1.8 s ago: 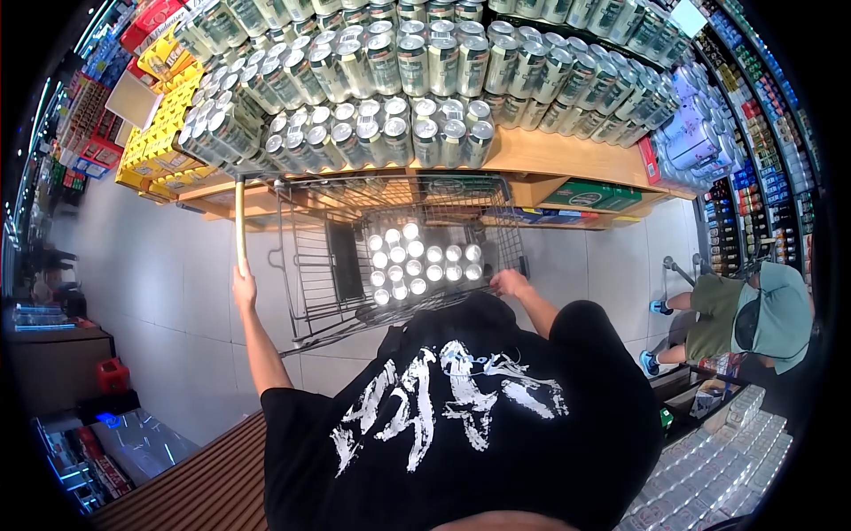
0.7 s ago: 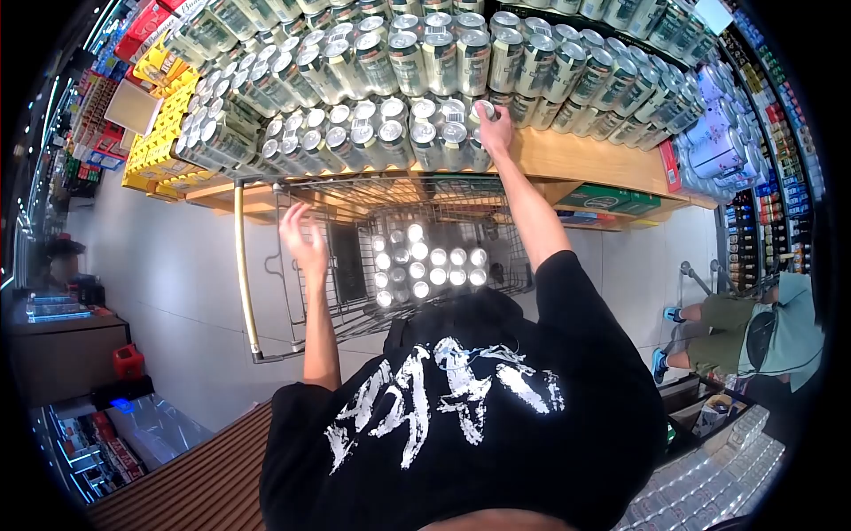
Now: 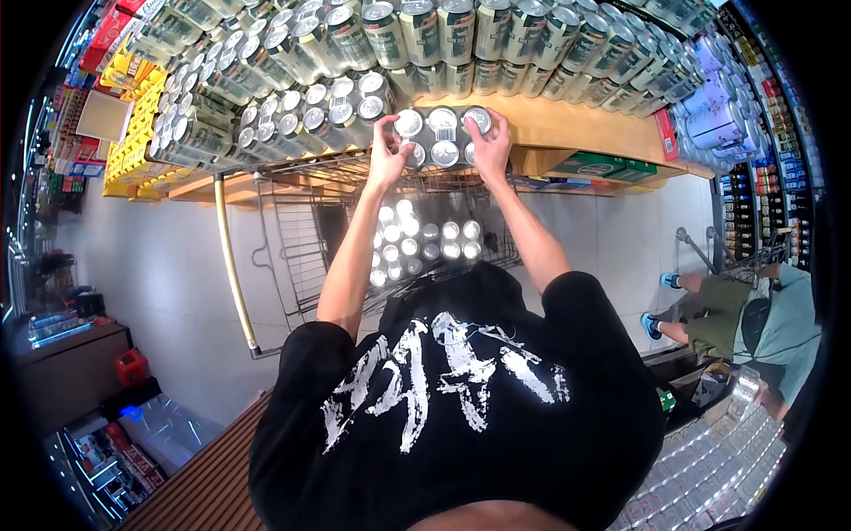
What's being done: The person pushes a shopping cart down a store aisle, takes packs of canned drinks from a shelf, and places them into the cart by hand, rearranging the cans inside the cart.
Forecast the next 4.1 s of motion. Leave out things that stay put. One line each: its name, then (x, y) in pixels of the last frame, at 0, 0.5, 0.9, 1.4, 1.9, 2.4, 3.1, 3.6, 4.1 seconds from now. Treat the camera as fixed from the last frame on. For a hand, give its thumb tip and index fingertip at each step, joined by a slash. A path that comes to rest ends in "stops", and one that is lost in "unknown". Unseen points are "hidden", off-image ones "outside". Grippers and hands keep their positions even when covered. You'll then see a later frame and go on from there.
wire shopping cart with yellow handle: (386, 239) (386, 239) (386, 239) (386, 239) (386, 239) (386, 239) (385, 241) (385, 270) (376, 288)
six-pack of green and cream cans: (444, 138) (456, 206) (461, 201) (457, 223) (453, 231) (448, 226) (419, 208) stops
left hand: (413, 147)/(397, 121) (428, 213)/(418, 208) (434, 202)/(431, 199) (428, 221)/(434, 217) (437, 220)/(434, 217) (427, 222)/(428, 215) (237, 269)/(234, 279) (246, 316)/(246, 323) (244, 334)/(244, 341)
right hand: (469, 122)/(486, 111) (479, 180)/(492, 175) (475, 182)/(490, 169) (471, 203)/(484, 186) (473, 204)/(482, 193) (479, 210)/(484, 199) (490, 274)/(494, 270) (493, 300)/(501, 289) (485, 313)/(495, 301)

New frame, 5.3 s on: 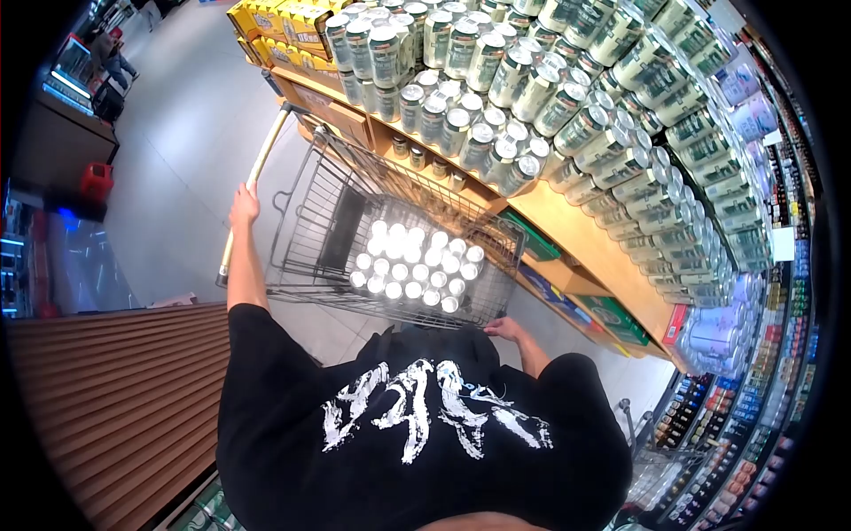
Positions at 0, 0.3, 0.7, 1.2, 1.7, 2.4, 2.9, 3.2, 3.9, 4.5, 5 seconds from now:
wire shopping cart with yellow handle: (388, 242) (388, 233) (384, 224) (377, 213) (376, 213) (371, 202) stops
six-pack of green and cream cans: (508, 154) (508, 154) (508, 154) (508, 154) (508, 154) (508, 149) (504, 150) (500, 150) (401, 232) (344, 239) (353, 226)
left hand: (254, 182)/(245, 188) (254, 169)/(245, 173) (259, 151)/(252, 155) (258, 136)/(257, 143) (262, 143)/(251, 140) (352, 145)/(356, 140) (475, 142)/(472, 126) (474, 153)/(473, 129) (376, 206)/(380, 212) (326, 225)/(328, 226) (353, 180)/(355, 173)
right hand: (484, 330)/(484, 329) (484, 319)/(483, 315) (465, 316)/(467, 311) (458, 306)/(460, 304) (537, 178)/(540, 188) (535, 143)/(544, 163) (533, 150)/(539, 165) (529, 152)/(537, 166) (432, 231)/(446, 240) (373, 242)/(387, 238) (460, 93)/(492, 107)

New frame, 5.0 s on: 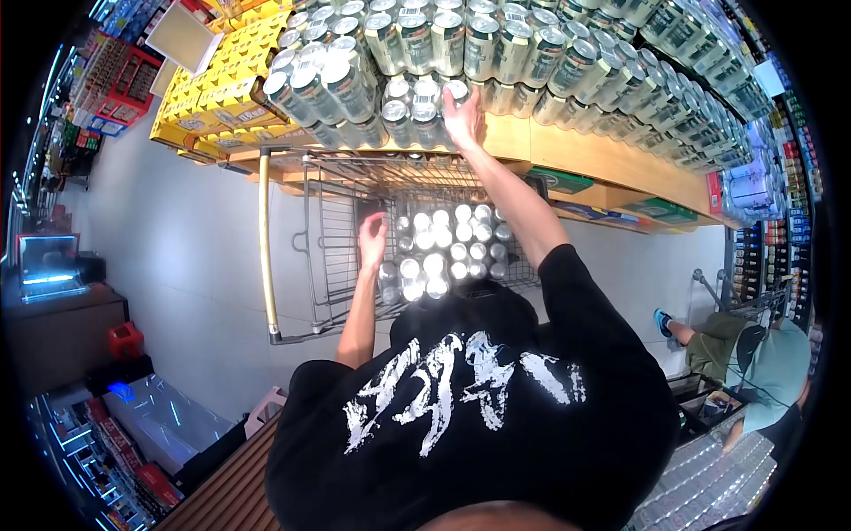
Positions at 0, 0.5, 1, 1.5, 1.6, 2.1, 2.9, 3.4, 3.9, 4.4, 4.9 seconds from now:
six-pack of green and cream cans: (424, 110) (424, 105) (424, 111) (421, 121) (420, 126) (469, 217) (494, 269) (486, 271) stops
left hand: (386, 224)/(383, 216) (382, 189)/(381, 182) (375, 130)/(368, 122) (388, 118)/(374, 116) (392, 121)/(374, 117) (436, 209)/(431, 197) (471, 271)/(465, 262) (417, 228)/(421, 224) (362, 172)/(365, 165) (340, 189)/(344, 182) (265, 86)/(264, 84)
right hand: (446, 91)/(479, 87) (454, 88)/(472, 90) (454, 96)/(474, 92) (453, 107)/(473, 99) (453, 115)/(471, 103) (502, 204)/(508, 194) (519, 253)/(524, 248) (515, 242)/(512, 249) (460, 105)/(456, 106) (328, 68)/(372, 55) (332, 70)/(370, 52)

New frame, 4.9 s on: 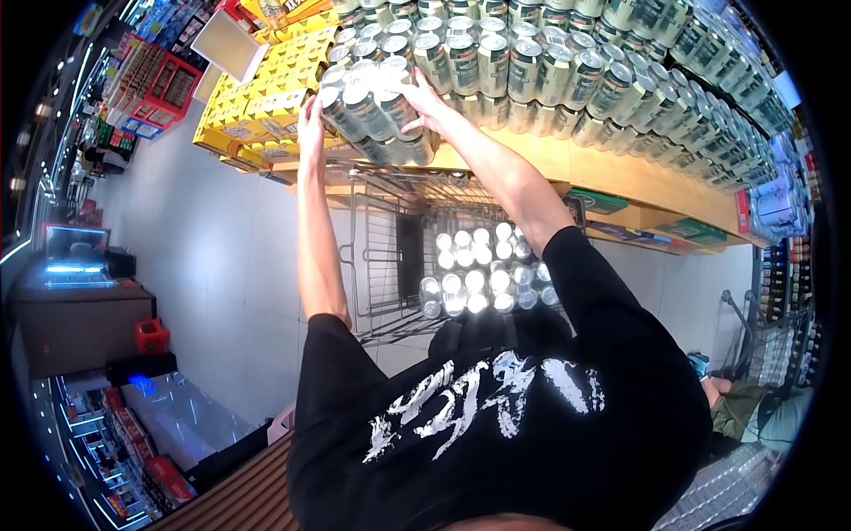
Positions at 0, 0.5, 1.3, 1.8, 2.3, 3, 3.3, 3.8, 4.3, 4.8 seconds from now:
six-pack of green and cream cans: (364, 101) (367, 98) (370, 117) (468, 216) (464, 251) (449, 259) stops
six-pack of green and cream cans: (394, 149) (394, 149) (394, 149) (394, 149) (394, 149) (394, 149) (387, 126) (397, 126) (463, 135) (516, 212)
left hand: (318, 99)/(316, 97) (332, 87)/(316, 81) (329, 133)/(303, 125) (446, 224)/(423, 198) (443, 248)/(432, 244) (412, 225)/(409, 222) (382, 186)/(379, 180) (367, 157)/(358, 151) (433, 131)/(420, 119) (498, 213)/(489, 196)
right hand: (386, 88)/(419, 72) (387, 87)/(419, 70) (414, 117)/(428, 89) (487, 229)/(510, 200) (486, 253)/(497, 234) (446, 170)/(453, 165) (398, 123)/(413, 122) (420, 128)/(433, 130) (491, 139)/(507, 141) (553, 219)/(568, 219)

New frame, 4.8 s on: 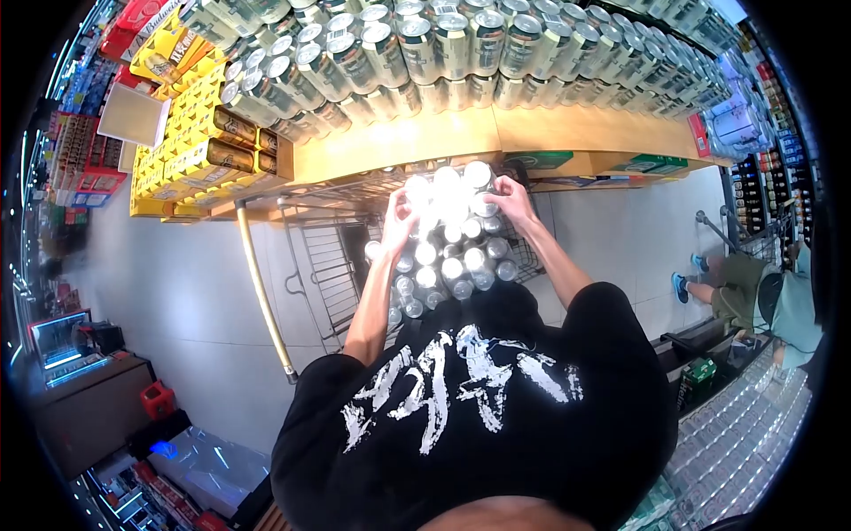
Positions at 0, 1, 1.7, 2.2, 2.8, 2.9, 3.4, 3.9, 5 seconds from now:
wire shopping cart with yellow handle: (407, 259) (407, 259) (408, 261) (420, 265) (417, 295) (420, 300) (434, 326) (445, 337) (492, 335)
six-pack of green and cream cans: (449, 196) (468, 228) (470, 237) stops
left hand: (424, 208)/(412, 192) (475, 244)/(470, 230) (281, 321)/(267, 324) (288, 324)/(281, 332) (291, 341)/(286, 335) (291, 344)/(280, 332) (305, 364)/(297, 352) (318, 373)/(312, 367) (368, 395)/(358, 396)
right hand: (485, 199)/(501, 194) (492, 220)/(504, 215) (538, 266)/(542, 263) (544, 268)/(548, 261) (549, 303)/(553, 295) (550, 312)/(550, 309) (545, 350)/(541, 353) (552, 365)/(553, 361) (592, 345)/(594, 339)

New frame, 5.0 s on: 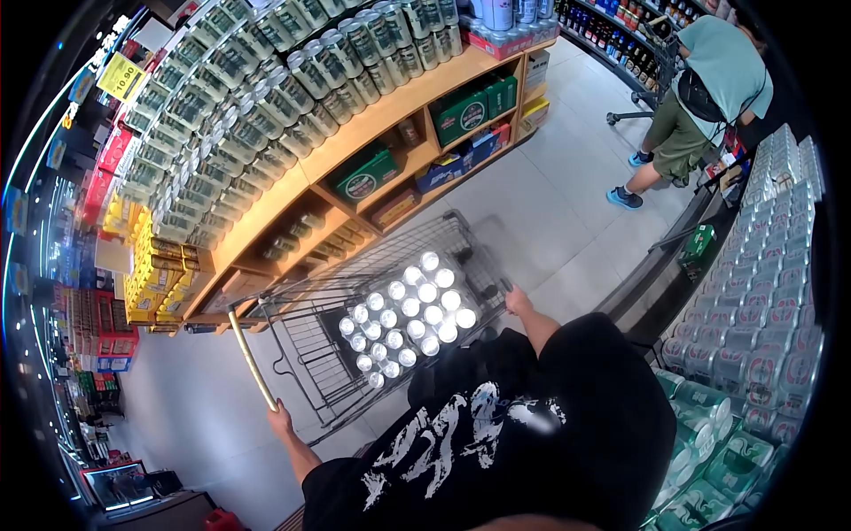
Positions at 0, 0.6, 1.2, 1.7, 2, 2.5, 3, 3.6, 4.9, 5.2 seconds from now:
wire shopping cart with yellow handle: (380, 327) (403, 309) (425, 290) (445, 267) (454, 246) (464, 210) (473, 194) (473, 176) (464, 171) (465, 176)
left hand: (278, 400)/(277, 406) (294, 383)/(289, 390) (301, 349)/(310, 349) (314, 322)/(317, 322) (324, 304)/(326, 303) (335, 274)/(340, 280) (353, 253)/(354, 256) (356, 247)/(354, 246) (360, 231)/(355, 227) (354, 240)/(348, 233)
right hand: (507, 292)/(512, 286) (522, 293)/(518, 301) (517, 283)/(515, 294) (534, 258)/(534, 273) (540, 239)/(538, 257) (555, 217)/(544, 232) (562, 203)/(553, 218) (555, 174)/(551, 192) (549, 168)/(550, 181) (551, 176)/(557, 195)

